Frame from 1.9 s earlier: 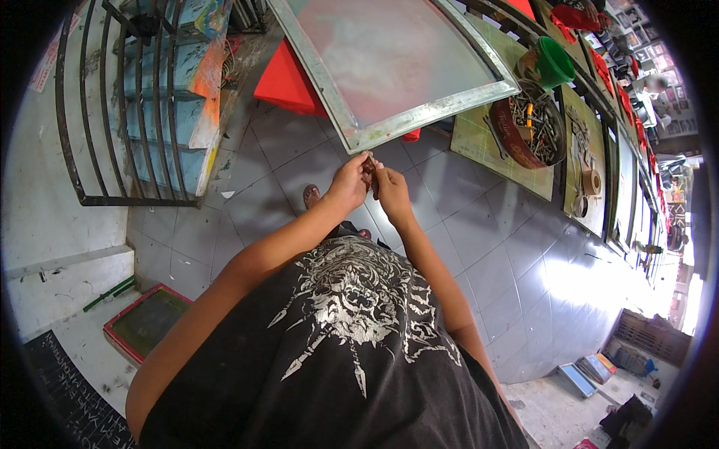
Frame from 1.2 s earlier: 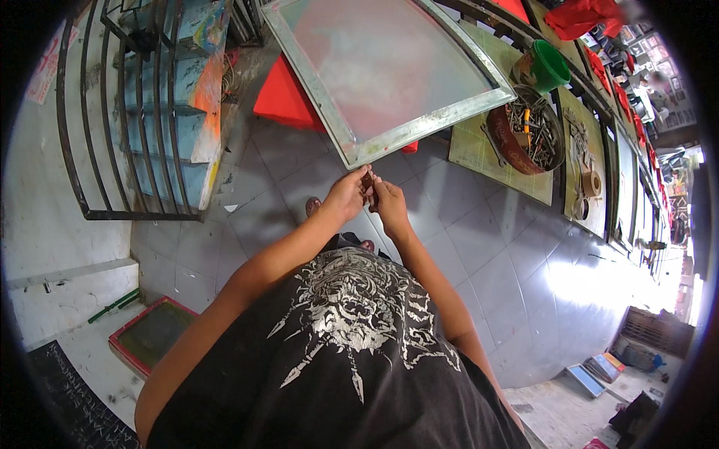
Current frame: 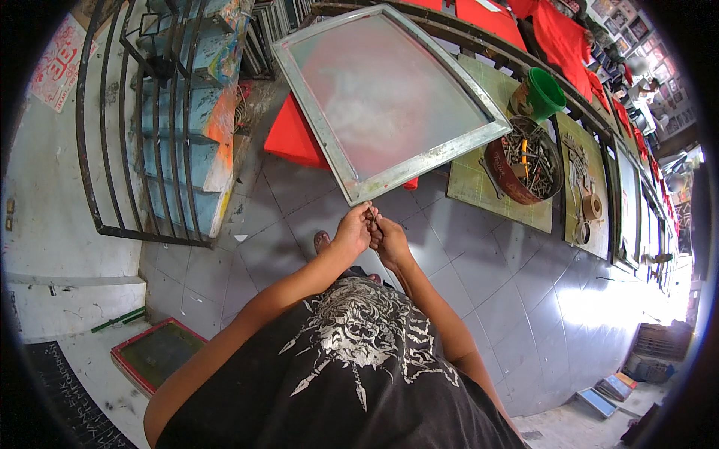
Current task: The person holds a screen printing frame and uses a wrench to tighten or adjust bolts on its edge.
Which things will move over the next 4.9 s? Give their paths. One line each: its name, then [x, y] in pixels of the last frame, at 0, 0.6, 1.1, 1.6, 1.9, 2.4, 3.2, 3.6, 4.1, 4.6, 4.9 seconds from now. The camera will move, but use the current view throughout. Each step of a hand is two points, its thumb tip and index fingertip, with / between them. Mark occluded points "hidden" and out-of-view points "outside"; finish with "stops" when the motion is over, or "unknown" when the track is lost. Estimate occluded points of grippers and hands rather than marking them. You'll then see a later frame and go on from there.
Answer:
left hand: [365, 203]/[369, 206] [363, 205]/[369, 205] [363, 204]/[368, 204] [364, 205]/[371, 205] [364, 204]/[370, 203] [364, 205]/[368, 204] [347, 199]/[362, 203] [356, 191]/[362, 196] [358, 189]/[365, 198] [363, 192]/[371, 200] [362, 193]/[370, 201]
right hand: [379, 215]/[374, 230] [375, 219]/[376, 227] [375, 220]/[378, 226] [381, 213]/[371, 228] [378, 216]/[371, 231] [390, 196]/[393, 185] [374, 222]/[382, 223] [374, 215]/[368, 227] [371, 226]/[377, 225] [374, 225]/[375, 230] [377, 221]/[368, 233]

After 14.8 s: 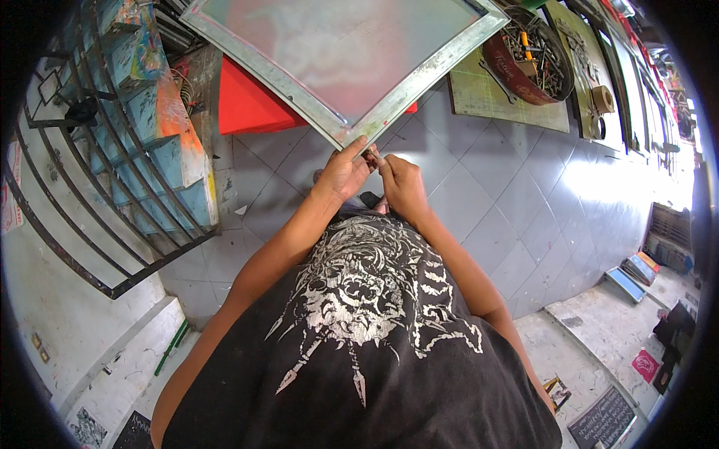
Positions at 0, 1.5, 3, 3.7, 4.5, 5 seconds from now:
left hand: [362, 138]/[372, 136] [359, 138]/[370, 138] [356, 137]/[368, 136] [354, 126]/[369, 128] [360, 138]/[372, 137] [323, 136]/[335, 136]
right hand: [380, 160]/[386, 168] [380, 158]/[379, 171] [405, 134]/[415, 125] [371, 165]/[373, 142] [383, 165]/[389, 160] [433, 119]/[429, 119]

